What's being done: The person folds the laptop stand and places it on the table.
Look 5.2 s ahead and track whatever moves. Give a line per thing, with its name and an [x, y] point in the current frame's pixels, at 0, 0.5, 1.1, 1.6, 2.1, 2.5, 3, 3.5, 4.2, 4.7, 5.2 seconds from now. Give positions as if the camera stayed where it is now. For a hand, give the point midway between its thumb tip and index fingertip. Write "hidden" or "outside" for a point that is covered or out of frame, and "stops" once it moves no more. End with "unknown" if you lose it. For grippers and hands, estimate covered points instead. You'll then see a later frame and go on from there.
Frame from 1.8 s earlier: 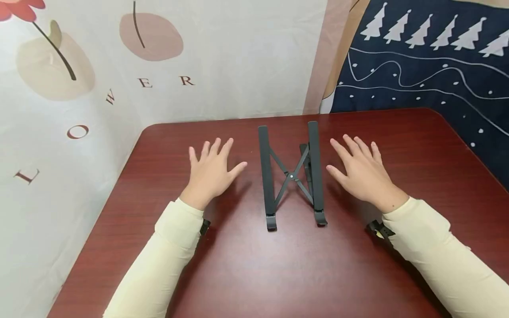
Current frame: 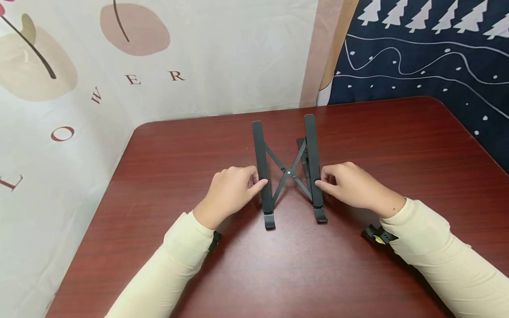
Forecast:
right hand: [314, 187] [314, 189] [314, 192] [314, 192] [314, 192] [314, 192] [313, 192] [312, 192] [311, 192] [312, 194] [311, 196]

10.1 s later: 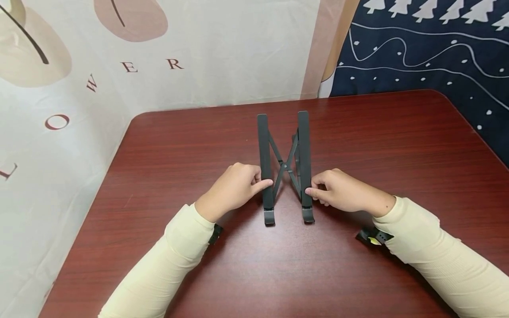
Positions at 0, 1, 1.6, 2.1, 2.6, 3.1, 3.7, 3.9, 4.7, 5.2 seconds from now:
left hand: [257, 187] [259, 189] [260, 191] [263, 193] [265, 195] [267, 196] [267, 196] [267, 196] [265, 193] [267, 188]
right hand: [307, 197] [305, 200] [305, 202] [301, 205] [300, 208] [298, 209] [299, 209] [300, 209] [308, 161] [300, 130]

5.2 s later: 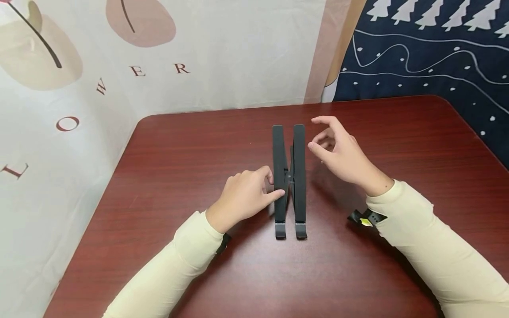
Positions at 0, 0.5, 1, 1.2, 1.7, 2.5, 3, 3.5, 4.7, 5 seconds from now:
right hand: [303, 134] [293, 138] [289, 142] [289, 142] [286, 143] [283, 144] [281, 145] [284, 142] stops

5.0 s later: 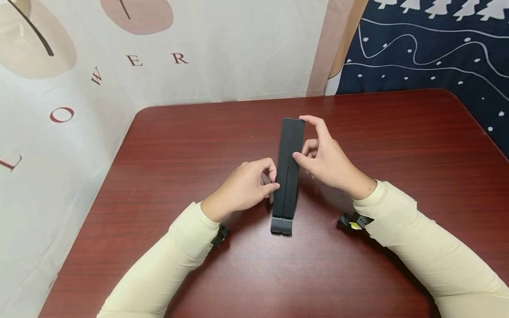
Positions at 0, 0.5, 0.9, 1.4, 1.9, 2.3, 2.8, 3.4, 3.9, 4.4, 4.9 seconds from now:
black folding laptop stand: [288, 170] [287, 170] [286, 169] [292, 164] [295, 158] [296, 156] stops
left hand: [268, 184] [266, 183] [267, 187] [267, 200] [267, 200] [266, 202] [263, 203] [260, 201] [259, 199] [256, 196] [255, 194]
right hand: [289, 136] [290, 135] [290, 135] [298, 132] [305, 127] [308, 125] [313, 121] stops

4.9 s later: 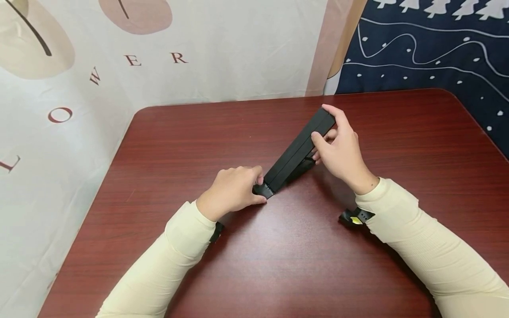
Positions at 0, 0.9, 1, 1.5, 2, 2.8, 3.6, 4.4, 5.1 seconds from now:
right hand: [310, 119] [310, 119] [310, 119] [309, 119] [309, 119] [309, 117] [315, 111] [326, 126] [319, 147]

